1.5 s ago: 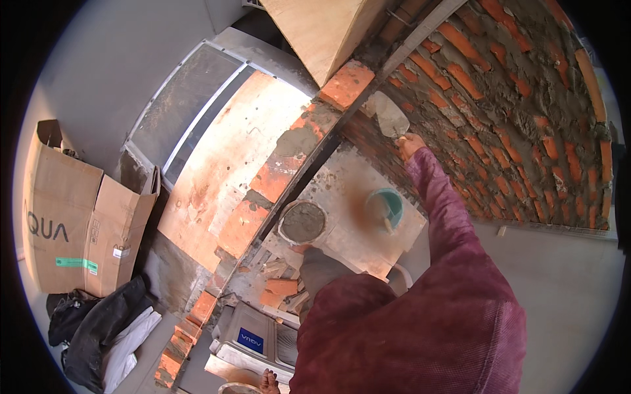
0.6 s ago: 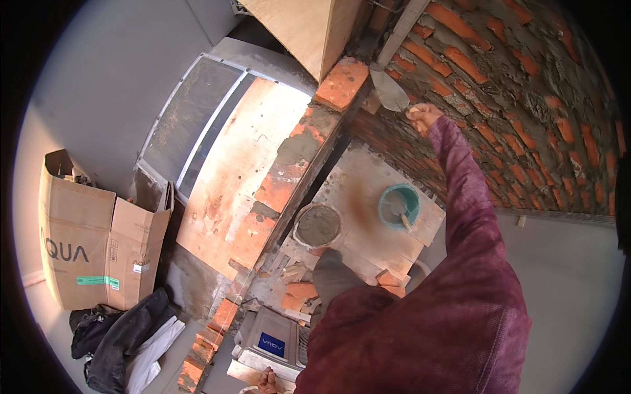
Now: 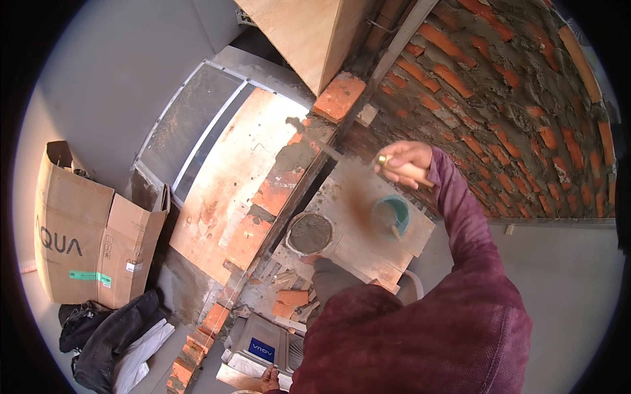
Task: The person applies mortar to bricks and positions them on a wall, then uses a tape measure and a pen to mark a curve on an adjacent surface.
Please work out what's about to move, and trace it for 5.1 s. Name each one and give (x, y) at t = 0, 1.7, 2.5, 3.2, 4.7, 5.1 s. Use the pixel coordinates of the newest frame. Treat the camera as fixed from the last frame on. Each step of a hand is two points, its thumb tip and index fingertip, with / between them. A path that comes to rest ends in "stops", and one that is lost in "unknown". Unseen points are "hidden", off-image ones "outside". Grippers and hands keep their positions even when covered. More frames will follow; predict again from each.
steel trowel with wooden handle: (367, 164) outside hidden hidden hidden hidden
thin white mason's string line: hidden hidden (226, 306) (198, 368) (195, 370) (208, 322)
left hand: (269, 369)/(268, 365) (274, 392)/outside outside (188, 380)/(191, 384) outside/(192, 390) outside
right hand: (390, 153)/(379, 162) (352, 217)/(348, 215) (244, 294)/(229, 285) (267, 293)/(264, 291) (249, 314)/(250, 314) (213, 316)/(219, 317)

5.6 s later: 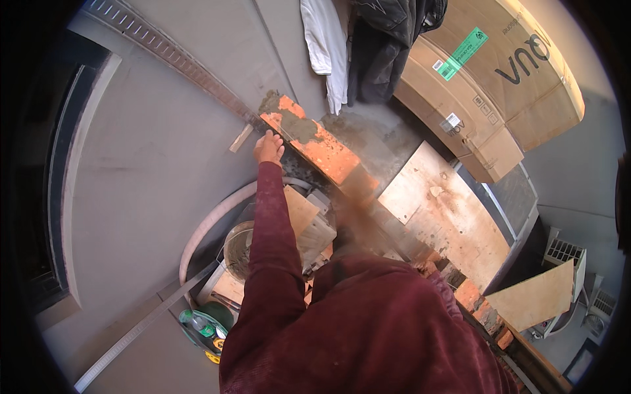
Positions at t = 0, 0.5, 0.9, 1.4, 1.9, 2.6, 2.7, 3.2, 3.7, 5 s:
thin white mason's string line: (296, 158) (415, 252) (338, 189) (348, 191) (328, 186) hidden hidden hidden hidden hidden
long dark metal hand tool: hidden hidden hidden hidden hidden (333, 281) (333, 281) (333, 281) (333, 281) (240, 308)
left hand: (267, 131)/(269, 133) (270, 104)/(275, 104) (298, 133)/(304, 134) (338, 165)/(344, 175) (325, 200)/(317, 191) (350, 349)/(345, 347) (344, 355)/(339, 356) (313, 359)/(311, 356) (386, 352)/(373, 345) outside
right hand: (409, 268)/(408, 269) (428, 269)/(429, 274) (428, 275)/(430, 280) (439, 267)/(438, 273) (446, 248)/(447, 247) (441, 248)/(438, 237) (444, 254)/(440, 245) (424, 295)/(424, 295) (363, 297)/(365, 295) (257, 340)/(251, 330)

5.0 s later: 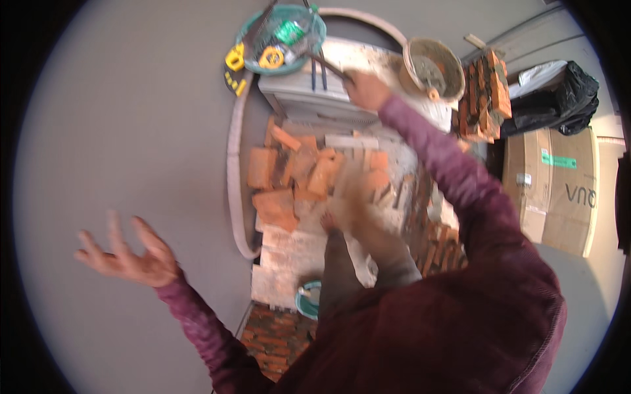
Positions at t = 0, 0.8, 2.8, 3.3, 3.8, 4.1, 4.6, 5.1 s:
long dark metal hand tool: (330, 67) hidden hidden hidden hidden hidden (299, 54) (299, 54)
yellow tape measure: (271, 58) (271, 58) (256, 68) (258, 63) outside (453, 32) (490, 93) (494, 101)
red pen: hidden hidden hidden hidden (285, 17) (389, 20) (441, 75) (489, 82)
white pen cap: hidden hidden hidden hidden (260, 42) (348, 34) (420, 71) (478, 85)
left hand: (135, 220)/(117, 211) (107, 184)/(61, 181) unknown
right hand: (338, 86)/(340, 77) (322, 22)/(323, 18) (264, 74)/(254, 71) (263, 75)/(247, 70) outside/(298, 2) (440, 25)/(415, 10) (467, 74)/(451, 76) (513, 76)/(505, 78)

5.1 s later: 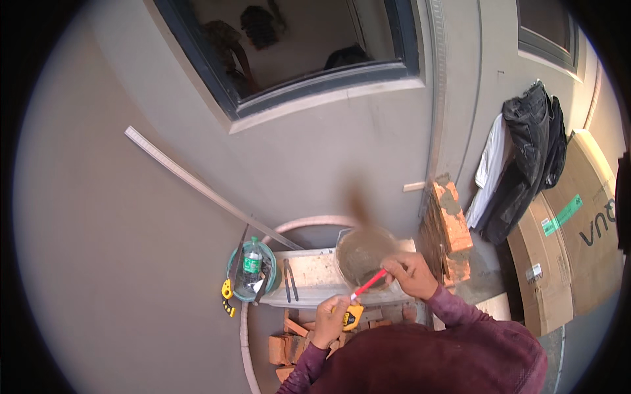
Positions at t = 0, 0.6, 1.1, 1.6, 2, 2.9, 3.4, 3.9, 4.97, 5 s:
yellow tape measure: (350, 315) (377, 318) (383, 347) (322, 294) (319, 291) (362, 262) (399, 281) (420, 247) (434, 81) (435, 83)
red pen: (371, 283) (391, 286) (453, 217) (378, 267) (375, 273) (435, 226) (418, 254) (482, 211) (497, 208) (496, 211)
white pen cap: (353, 296) (382, 300) (389, 321) (335, 276) (344, 280) (446, 239) (426, 264) (490, 223) (499, 219) (498, 222)
left hand: (348, 298)/(356, 302) (378, 305)/(378, 311) (376, 321)/(381, 338) (338, 282)/(332, 279) (345, 285)/(339, 279) (344, 237)/(362, 244) (402, 268)/(400, 264) (409, 260)/(413, 250) (420, 72)/(442, 83) (423, 73)/(443, 86)
right hand: (388, 266)/(385, 269) (392, 277)/(388, 281) (463, 214)/(454, 219) (401, 273)/(402, 267) (409, 269)/(399, 267) (422, 229)/(425, 223) (409, 269)/(410, 256) (473, 225)/(471, 211) (492, 201)/(491, 200) (490, 205)/(490, 204)

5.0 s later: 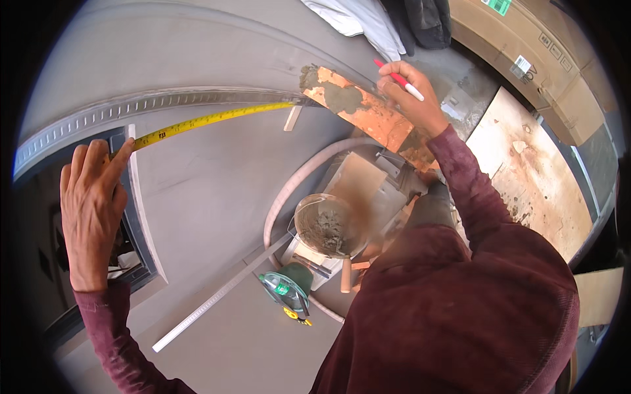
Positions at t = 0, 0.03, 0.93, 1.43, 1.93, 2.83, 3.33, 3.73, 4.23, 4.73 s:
yellow tape measure: (116, 156) (121, 148) (168, 103) (167, 105) (166, 103) (159, 107) (149, 112) (152, 109) stops
red pen: (397, 79) (400, 83) (410, 106) (365, 97) (324, 72) (324, 88) (318, 89) stops
white pen cap: (414, 93) (417, 97) (428, 118) (391, 103) (352, 66) (345, 88) (339, 85) stops
left hand: (104, 190)/(120, 142) (107, 179)/(126, 132) (157, 119)/(183, 91) (156, 125)/(181, 94) (153, 126)/(178, 96) (144, 127)/(172, 98) (141, 134)/(164, 103) (142, 133)/(164, 101) (143, 129)/(165, 100) (145, 129)/(167, 99)
right hand: (379, 81)/(380, 73) (383, 86)/(383, 78) (397, 109)/(394, 105) (353, 93)/(342, 95) (306, 73)/(304, 76) (305, 88)/(303, 90) (300, 92)/(300, 93) stops

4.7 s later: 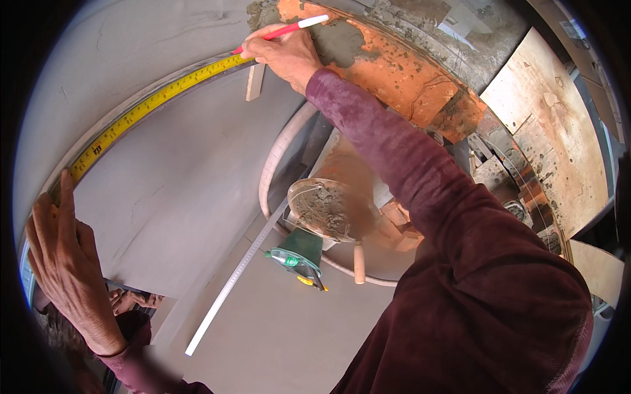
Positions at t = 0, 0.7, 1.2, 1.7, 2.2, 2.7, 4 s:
red pen: (280, 32) (283, 32) (283, 35) (292, 37) (263, 32) (302, 22) (368, 12)
white pen cap: (314, 21) (316, 22) (316, 26) (330, 35) (310, 19) (353, 23) (403, 21)
right hand: (247, 48)/(248, 50) (247, 50)/(248, 52) (245, 52)/(247, 53) (254, 45)/(253, 42) (214, 52)/(220, 50) (259, 22)/(260, 24) outside/(303, 0)

